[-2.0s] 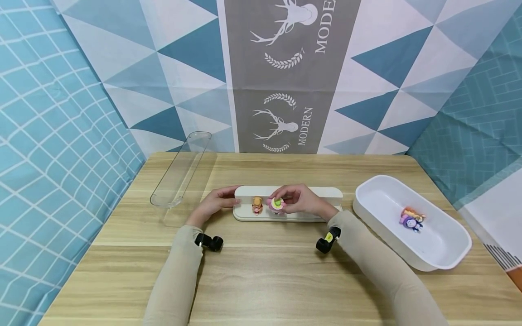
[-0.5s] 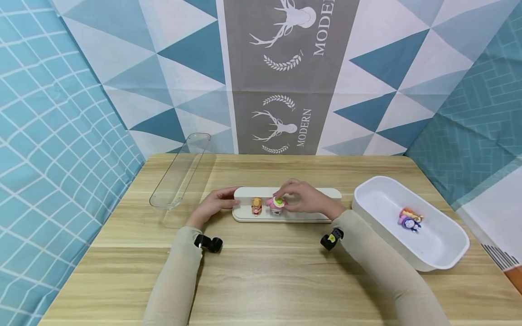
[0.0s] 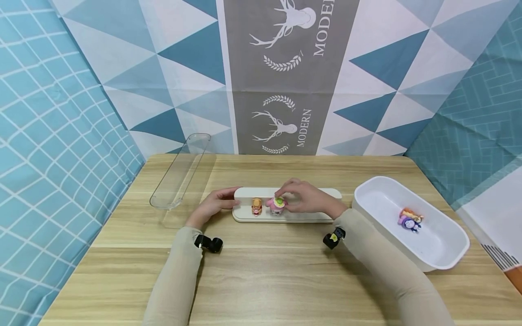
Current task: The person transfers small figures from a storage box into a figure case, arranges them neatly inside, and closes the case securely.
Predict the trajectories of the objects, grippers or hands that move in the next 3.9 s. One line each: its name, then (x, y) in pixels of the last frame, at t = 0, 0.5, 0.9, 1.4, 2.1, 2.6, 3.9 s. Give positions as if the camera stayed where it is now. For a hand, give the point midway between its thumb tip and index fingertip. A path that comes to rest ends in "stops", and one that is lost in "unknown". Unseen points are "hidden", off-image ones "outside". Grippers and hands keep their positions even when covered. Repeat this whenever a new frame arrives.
right hand: (276, 204) (285, 201) (295, 199) (312, 196) (345, 193) (364, 192) (398, 215)

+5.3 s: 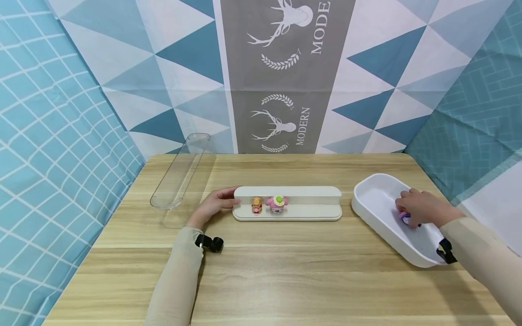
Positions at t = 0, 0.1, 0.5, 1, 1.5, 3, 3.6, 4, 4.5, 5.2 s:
purple figurine: (405, 218) (405, 218) (405, 218) (398, 215) (394, 214) (391, 195) (388, 186) (375, 183) (361, 185) (339, 190)
right hand: (404, 222) (403, 223) (404, 220) (395, 217) (392, 216) (387, 195) (384, 186) (372, 185) (358, 187) (336, 191)

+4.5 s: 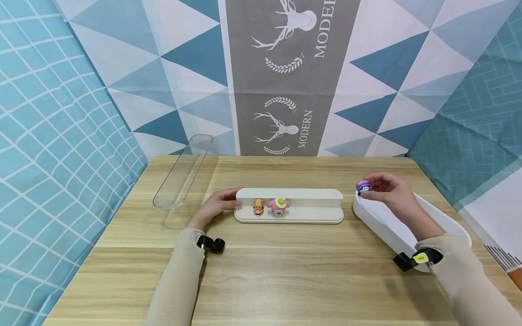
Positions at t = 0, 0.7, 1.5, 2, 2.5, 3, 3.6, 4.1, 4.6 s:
purple figurine: (363, 187) (342, 192) (319, 198) (309, 203) (301, 205) stops
right hand: (360, 189) (338, 193) (316, 199) (305, 203) (296, 206) stops

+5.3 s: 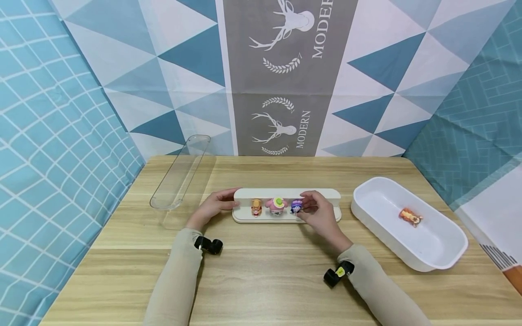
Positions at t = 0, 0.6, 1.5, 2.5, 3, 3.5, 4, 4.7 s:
right hand: (296, 207) (303, 203) (320, 198) (346, 196) (358, 194) (364, 194) (377, 196) (391, 202)

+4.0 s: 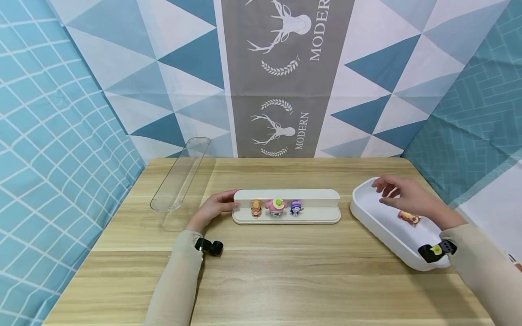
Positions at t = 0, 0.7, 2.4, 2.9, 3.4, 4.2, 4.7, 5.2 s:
orange-red figurine: (409, 217) (409, 217) (403, 215) (398, 216) (394, 215) (390, 211) (390, 211) (394, 204)
right hand: (375, 196) (390, 202) (403, 219) (400, 222) (393, 218) (390, 207) (390, 205) (393, 200)

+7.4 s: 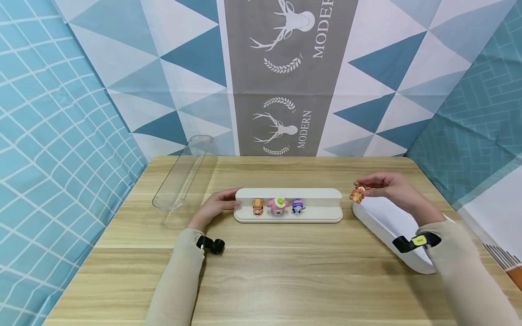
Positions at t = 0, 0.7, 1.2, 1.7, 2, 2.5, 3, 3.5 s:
orange-red figurine: (358, 194) (341, 199) (330, 204) (321, 206) (318, 207) stops
right hand: (358, 189) (341, 194) (328, 199) (319, 202) (317, 204) (313, 207) stops

